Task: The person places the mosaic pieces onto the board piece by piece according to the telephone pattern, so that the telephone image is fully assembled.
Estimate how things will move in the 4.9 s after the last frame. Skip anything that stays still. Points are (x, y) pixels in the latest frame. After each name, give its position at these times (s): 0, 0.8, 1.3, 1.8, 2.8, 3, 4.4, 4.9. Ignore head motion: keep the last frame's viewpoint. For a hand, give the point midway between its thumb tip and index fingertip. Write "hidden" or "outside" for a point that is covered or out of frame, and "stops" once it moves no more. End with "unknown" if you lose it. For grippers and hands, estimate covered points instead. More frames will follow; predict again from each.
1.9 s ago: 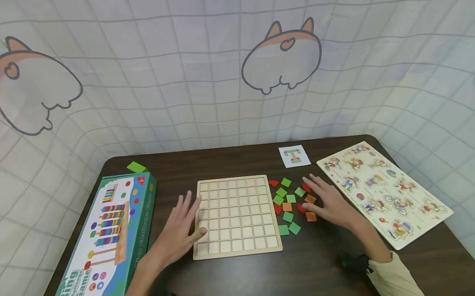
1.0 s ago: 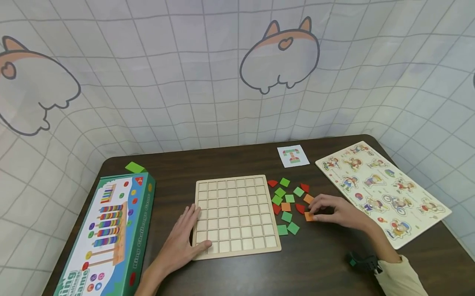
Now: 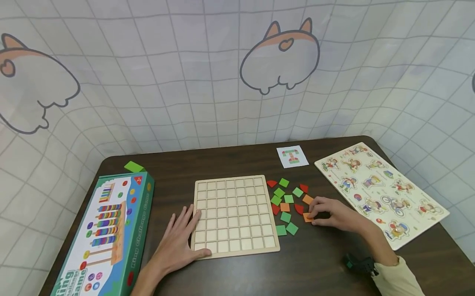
orange square tile: (308, 217) (308, 217) (308, 217) (300, 206) (232, 211) stops
right hand: (307, 219) (307, 219) (306, 219) (297, 208) (231, 212) (231, 211) (304, 197) (304, 199)

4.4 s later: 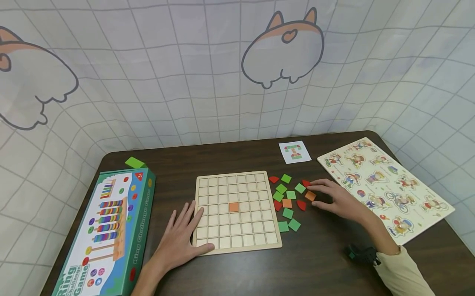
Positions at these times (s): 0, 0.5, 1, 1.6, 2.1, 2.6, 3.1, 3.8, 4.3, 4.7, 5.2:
orange square tile: (310, 196) (310, 195) (310, 196) (310, 196) (309, 190) (238, 197) (235, 218) stops
right hand: (307, 194) (306, 195) (306, 195) (306, 197) (302, 192) (238, 197) (233, 217) (236, 215) (291, 203) (295, 203) (297, 206)

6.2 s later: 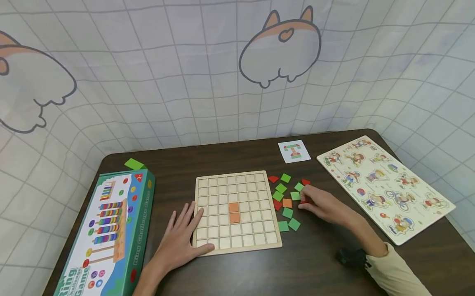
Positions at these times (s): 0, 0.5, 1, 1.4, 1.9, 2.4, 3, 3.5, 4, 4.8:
red quarter-circle tile: (273, 212) (244, 217) stops
red quarter-circle tile: (278, 206) (278, 206) (278, 206) (278, 206) (278, 206) (279, 204) (280, 205) (282, 206) (282, 208) (223, 215)
right hand: (296, 203) (243, 213) (243, 215) (244, 216) (273, 207) (278, 208) (280, 208) (281, 207) (279, 206) (223, 213)

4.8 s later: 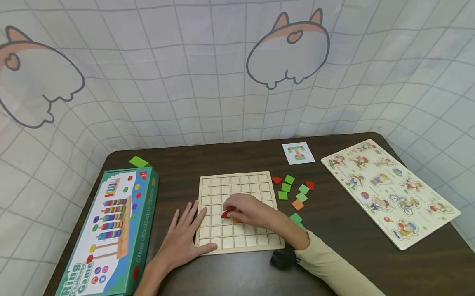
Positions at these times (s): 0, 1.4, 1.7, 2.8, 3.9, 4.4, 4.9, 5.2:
orange square tile: (298, 205) (298, 205) (299, 205) (296, 205) (236, 199) stops
right hand: (226, 212) (286, 202) (296, 202) (292, 204) (235, 199) (242, 197) (295, 199) (298, 202)

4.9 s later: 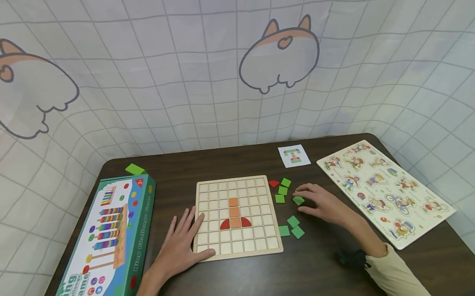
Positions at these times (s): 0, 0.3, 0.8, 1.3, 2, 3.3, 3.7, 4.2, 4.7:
light green square tile: (298, 201) (298, 201) (297, 201) (296, 204) (254, 199) stops
right hand: (292, 202) (296, 205) (297, 207) (295, 208) (255, 200) (252, 201) (255, 198) (292, 187) (295, 189)

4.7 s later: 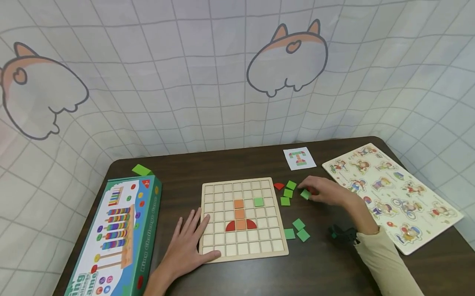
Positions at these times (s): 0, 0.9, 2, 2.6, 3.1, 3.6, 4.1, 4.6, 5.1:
light green square tile: (306, 194) (303, 190) (218, 205) stops
right hand: (300, 191) (299, 190) (219, 205) (218, 207) (218, 207) (218, 207) (219, 208) (245, 190) (271, 187)

